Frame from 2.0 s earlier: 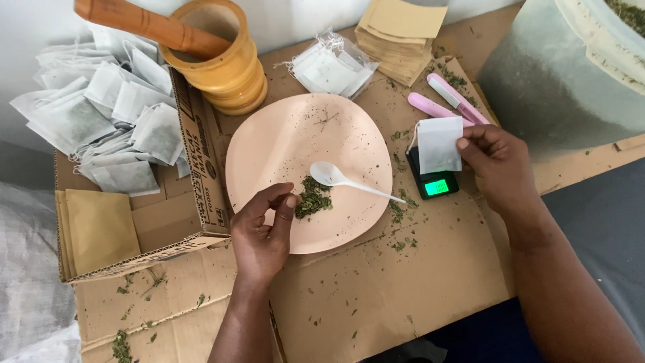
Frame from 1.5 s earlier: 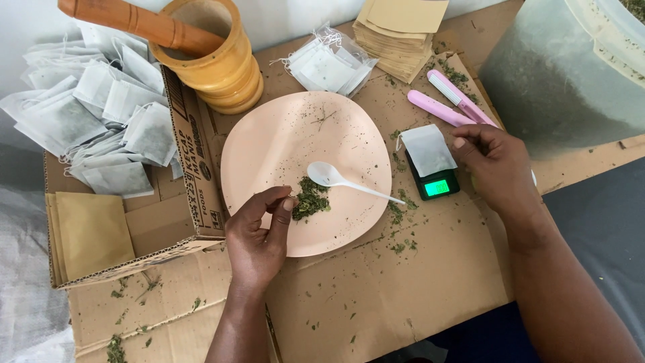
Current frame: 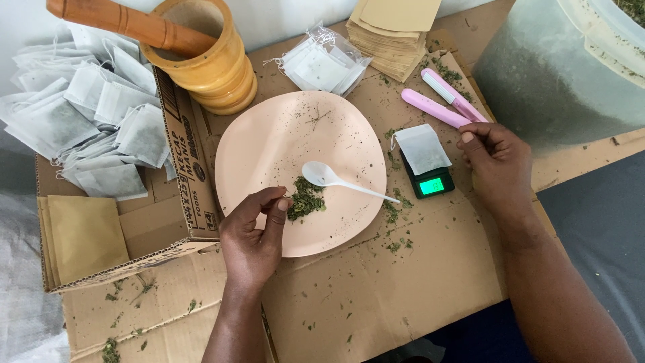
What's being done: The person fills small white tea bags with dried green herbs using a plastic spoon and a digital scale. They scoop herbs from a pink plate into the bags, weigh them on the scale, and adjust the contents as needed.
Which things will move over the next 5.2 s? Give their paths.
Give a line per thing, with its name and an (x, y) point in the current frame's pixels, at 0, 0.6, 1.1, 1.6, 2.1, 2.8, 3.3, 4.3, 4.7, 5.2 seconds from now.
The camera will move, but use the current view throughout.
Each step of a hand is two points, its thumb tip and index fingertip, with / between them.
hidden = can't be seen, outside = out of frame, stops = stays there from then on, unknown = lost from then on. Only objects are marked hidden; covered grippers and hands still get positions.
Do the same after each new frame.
small white tea bag: (422, 149) (422, 149) (422, 149) (420, 149) (418, 150) (316, 188) (271, 192) stops
left hand: (284, 202)/(283, 192) (284, 202)/(283, 191) (284, 201)/(284, 192) (285, 200)/(285, 190) (284, 200)/(286, 190) (299, 215)/(278, 173) (261, 196)/(260, 193) stops
right hand: (467, 134)/(460, 130) (466, 135)/(459, 131) (451, 139)/(447, 131) (440, 137)/(433, 128) (437, 133)/(428, 131) (351, 211)/(334, 180) (338, 199)/(329, 182) (440, 169)/(425, 158) (440, 169)/(425, 158) (466, 170)/(451, 156)

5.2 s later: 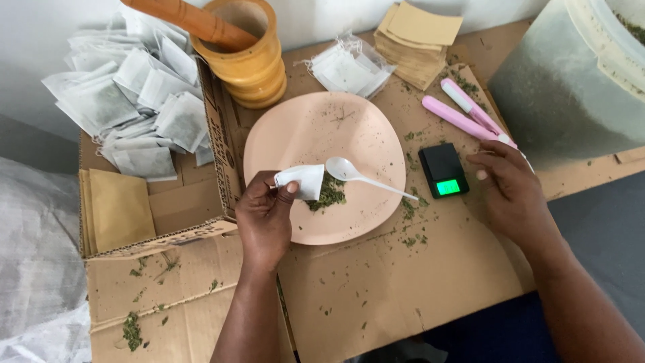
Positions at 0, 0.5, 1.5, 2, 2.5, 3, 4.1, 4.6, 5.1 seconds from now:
small white tea bag: (301, 182) (302, 180) (333, 184) (423, 169) (454, 163) (451, 151) stops
left hand: (293, 182)/(294, 178) (294, 180)/(294, 178) (325, 187)/(325, 181) (414, 171)/(409, 164) (442, 182)/(428, 166) (296, 235)/(288, 222) stops
right hand: (485, 171)/(471, 157) (494, 186)/(471, 175) (479, 172)/(473, 157) (450, 171)/(451, 159) (473, 152)/(472, 148) (466, 143)/(465, 145) (480, 146)/(475, 142) stops

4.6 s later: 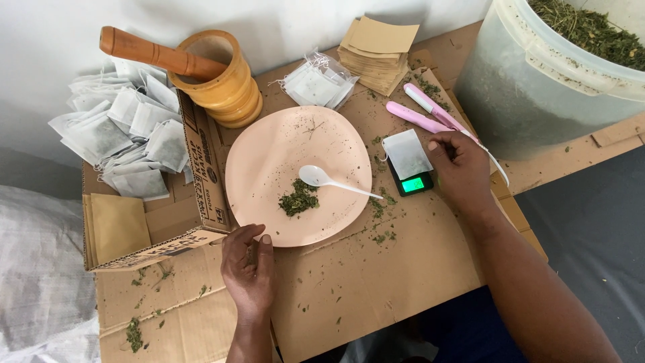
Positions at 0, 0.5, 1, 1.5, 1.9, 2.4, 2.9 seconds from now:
small white tea bag: (406, 153) (406, 153) (406, 153) (406, 153) (406, 153) (406, 155) (353, 193)
left hand: (265, 238)/(262, 229) (264, 238)/(263, 229) (264, 239)/(262, 230) (264, 239)/(262, 230) (265, 239)/(262, 230) (263, 239)/(263, 229) (273, 225)/(279, 207)
right hand: (432, 145)/(427, 140) (432, 144)/(428, 142) (431, 144)/(427, 141) (432, 144)/(426, 142) (426, 143)/(423, 141) (413, 133)/(412, 126) (365, 174)/(354, 170)

